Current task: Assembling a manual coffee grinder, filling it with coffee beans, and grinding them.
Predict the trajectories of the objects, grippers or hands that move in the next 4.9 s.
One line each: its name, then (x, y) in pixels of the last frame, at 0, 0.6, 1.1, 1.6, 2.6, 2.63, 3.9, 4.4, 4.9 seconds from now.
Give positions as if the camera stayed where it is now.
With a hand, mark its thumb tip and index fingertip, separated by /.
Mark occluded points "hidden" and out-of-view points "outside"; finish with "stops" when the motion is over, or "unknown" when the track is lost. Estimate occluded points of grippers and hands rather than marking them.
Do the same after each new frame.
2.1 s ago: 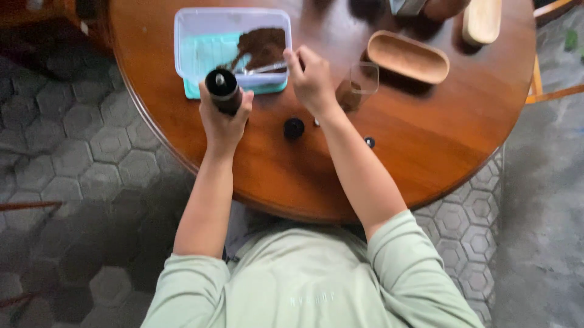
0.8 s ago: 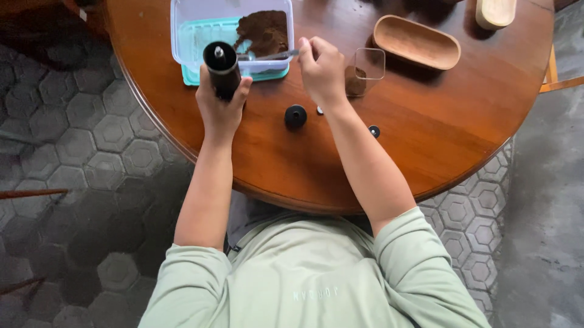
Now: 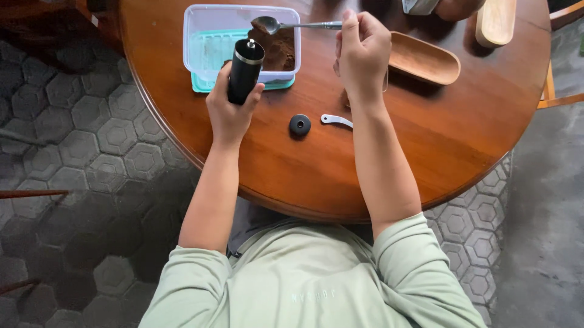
black cylindrical coffee grinder body: (245, 71) (245, 70) (245, 71) (241, 71) (235, 71) (236, 70) (239, 72) (221, 67) (226, 68)
metal spoon: (303, 25) (297, 34) (290, 44) (295, 41) (284, 55) (286, 50) (293, 25) (273, 59) (281, 49)
left hand: (260, 85)/(240, 66) (262, 85)/(239, 65) (261, 85)/(238, 65) (258, 83)/(237, 67) (253, 82)/(234, 65) (253, 82)/(234, 65) (256, 84)/(233, 65) (239, 78)/(223, 62) (243, 79)/(226, 63)
right hand: (350, 11)/(345, 42) (346, 16)/(340, 48) (322, 36)/(332, 57) (320, 29)/(330, 49) (314, 36)/(310, 62) (319, 32)/(314, 58) (343, 14)/(336, 40) (300, 44)/(306, 65) (314, 32)/(314, 59)

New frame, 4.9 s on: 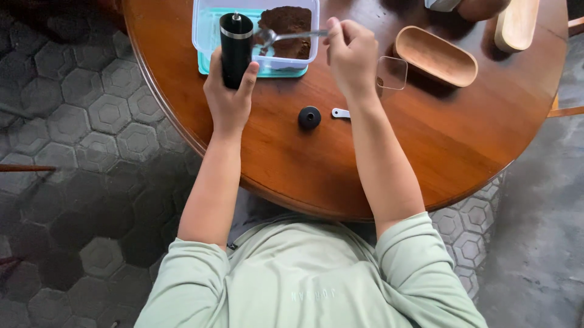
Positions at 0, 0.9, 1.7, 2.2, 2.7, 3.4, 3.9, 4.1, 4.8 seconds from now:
black cylindrical coffee grinder body: (236, 51) (251, 54) (246, 55) (247, 55) (248, 54) (259, 63) (290, 84) (298, 94) (299, 101)
metal spoon: (296, 35) (310, 19) (303, 43) (298, 54) (297, 55) (302, 55) stops
round black grinder lid: (309, 118) (309, 118) (309, 118) (309, 118) (309, 118) (305, 117) (332, 89) (331, 91) (327, 101)
left hand: (254, 64)/(236, 46) (267, 70)/(246, 47) (264, 69)/(243, 49) (265, 69)/(243, 48) (266, 69)/(243, 49) (277, 77)/(252, 49) (301, 103)/(288, 69) (300, 107)/(296, 79) (303, 112)/(301, 83)
right hand: (332, 20)/(329, 49) (367, 5)/(354, 36) (337, 25)/(332, 51) (328, 38)/(337, 59) (321, 39)/(331, 62) (301, 129)/(307, 109) (325, 101)/(334, 69) (327, 103)/(330, 69) (314, 115)/(319, 78)

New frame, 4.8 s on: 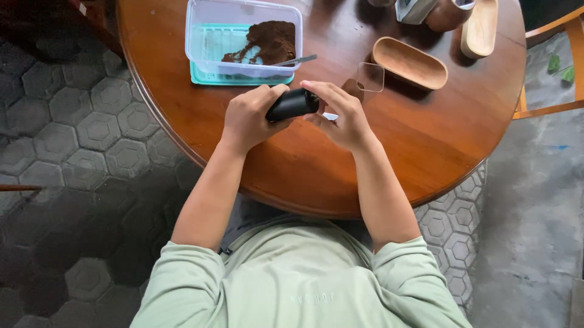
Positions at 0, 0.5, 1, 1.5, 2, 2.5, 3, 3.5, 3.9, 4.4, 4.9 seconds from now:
black cylindrical coffee grinder body: (287, 106) (276, 93) (275, 91) (304, 93) (306, 100) (305, 100) (308, 105) (310, 102) (309, 95) (307, 140) (308, 92)
round black grinder lid: (312, 100) (289, 79) (284, 79) (321, 84) (332, 93) (331, 93) (333, 99) (326, 92) (325, 83) (337, 145) (324, 80)
metal crank handle with black knob: (335, 118) (335, 118) (346, 124) (361, 110) (360, 106) (356, 104) (363, 103) (357, 98) (351, 109) (353, 135) (357, 111)
left hand: (291, 116)/(288, 88) (290, 110)/(273, 75) (283, 102)/(274, 64) (318, 103)/(316, 71) (323, 106)/(341, 83) (322, 104)/(341, 88) (328, 112)/(341, 96) (326, 108)/(332, 85) (311, 105)/(312, 61) (307, 154)/(331, 130) (317, 116)/(312, 82)
right hand: (301, 115)/(304, 81) (358, 118)/(348, 116) (363, 135)/(364, 129) (359, 114)/(360, 89) (350, 115)/(347, 90) (356, 116)/(349, 95) (361, 109)/(360, 92) (366, 115)/(361, 108) (356, 136)/(361, 137) (355, 114)/(351, 111) (375, 138)/(365, 136)

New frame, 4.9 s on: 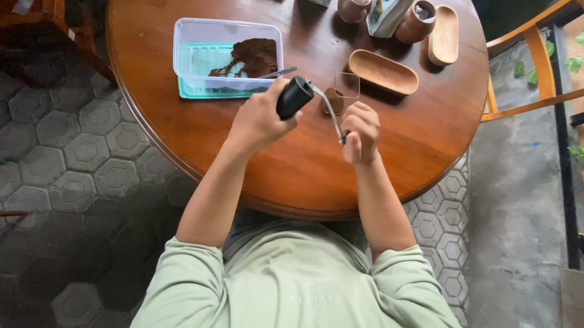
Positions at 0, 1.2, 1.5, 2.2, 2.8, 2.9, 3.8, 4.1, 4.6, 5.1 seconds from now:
black cylindrical coffee grinder body: (290, 100) (336, 132) (321, 38) (334, 48) (342, 46) (339, 44) (344, 123) (357, 50) (350, 135) (340, 44)
round black grinder lid: (304, 87) (366, 139) (341, 23) (359, 32) (366, 36) (362, 30) (376, 128) (382, 43) (380, 141) (366, 30)
metal crank handle with black knob: (330, 108) (389, 91) (382, 57) (387, 59) (406, 61) (390, 56) (403, 76) (421, 47) (411, 82) (395, 54)
left hand: (300, 122)/(293, 91) (326, 145)/(352, 126) (329, 69)/(338, 10) (334, 67)/(343, 20) (357, 71)/(372, 1) (335, 66)/(354, 2) (338, 135)/(369, 118) (371, 76)/(390, 21) (340, 145)/(382, 126) (337, 66)/(360, 2)
right hand: (354, 138)/(346, 138) (420, 55)/(403, 56) (406, 102)/(400, 99) (411, 123)/(392, 107) (442, 97)/(429, 94) (410, 117)/(394, 104) (434, 34)/(412, 53) (456, 44)/(441, 64) (434, 50)/(423, 53) (416, 107)/(396, 113)

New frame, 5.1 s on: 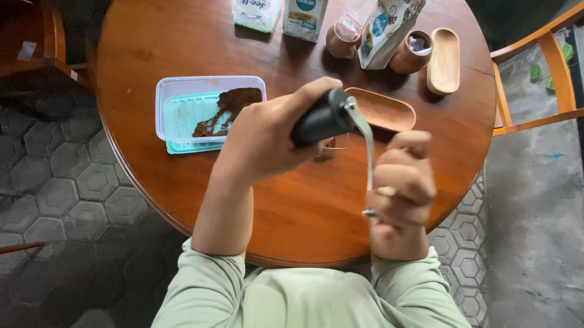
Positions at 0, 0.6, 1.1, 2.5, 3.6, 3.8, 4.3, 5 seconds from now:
black cylindrical coffee grinder body: (317, 122) (320, 186) (344, 207) (337, 197) (325, 144) (331, 164) (315, 131) (325, 158)
round black grinder lid: (343, 108) (347, 187) (376, 215) (369, 202) (350, 137) (363, 161) (340, 120) (352, 153)
metal crank handle with black knob: (370, 150) (398, 166) (391, 187) (383, 188) (398, 159) (365, 192) (390, 136) (401, 149)
left hand: (316, 140)/(333, 84) (328, 211)/(361, 166) (330, 216)/(371, 201) (326, 212)/(363, 186) (342, 170)/(355, 114) (326, 177)/(358, 141) (332, 155)/(337, 91) (338, 183)/(362, 127)
right hand: (389, 230)/(377, 205) (450, 173)/(433, 156) (422, 178)/(406, 155) (396, 203)/(390, 167) (429, 226)/(421, 196) (365, 247)/(367, 200) (413, 175)/(408, 160) (446, 187)/(433, 165)

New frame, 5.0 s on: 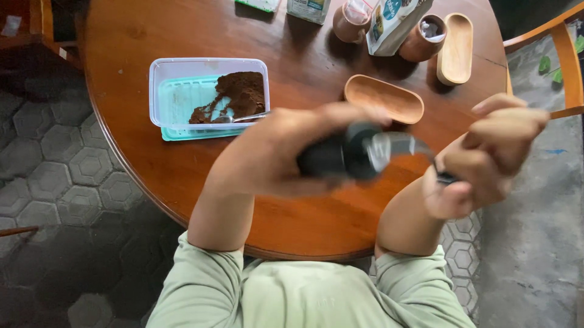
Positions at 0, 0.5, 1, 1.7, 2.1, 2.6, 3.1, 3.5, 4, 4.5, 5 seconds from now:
black cylindrical coffee grinder body: (337, 154) (358, 223) (330, 130) (335, 125) (336, 190) (350, 212) (321, 129) (338, 150) (354, 217) (335, 161) (321, 115)
round black grinder lid: (367, 150) (390, 236) (361, 122) (364, 115) (364, 194) (382, 220) (352, 122) (367, 147) (386, 225) (368, 161) (349, 102)
metal crank handle with black knob: (417, 146) (418, 188) (374, 159) (378, 156) (410, 157) (410, 184) (367, 152) (415, 131) (415, 176) (379, 175) (390, 137)
left hand: (350, 181)/(379, 121) (343, 232)/(401, 213) (331, 146)/(351, 96) (332, 151)/(354, 97) (339, 222)/(381, 168) (334, 220)/(380, 200) (332, 155)/(348, 101) (351, 185)/(379, 126) (345, 228)/(392, 197) (328, 177)/(361, 141) (340, 149)/(348, 80)
right hand: (467, 190)/(449, 164) (467, 138)/(443, 126) (387, 236)/(370, 194) (407, 223)/(381, 194) (467, 133)/(444, 138) (448, 192)/(423, 152) (390, 217)/(371, 177) (460, 147)/(443, 140) (454, 132)/(428, 118) (390, 189)/(390, 169) (414, 208)/(405, 182)

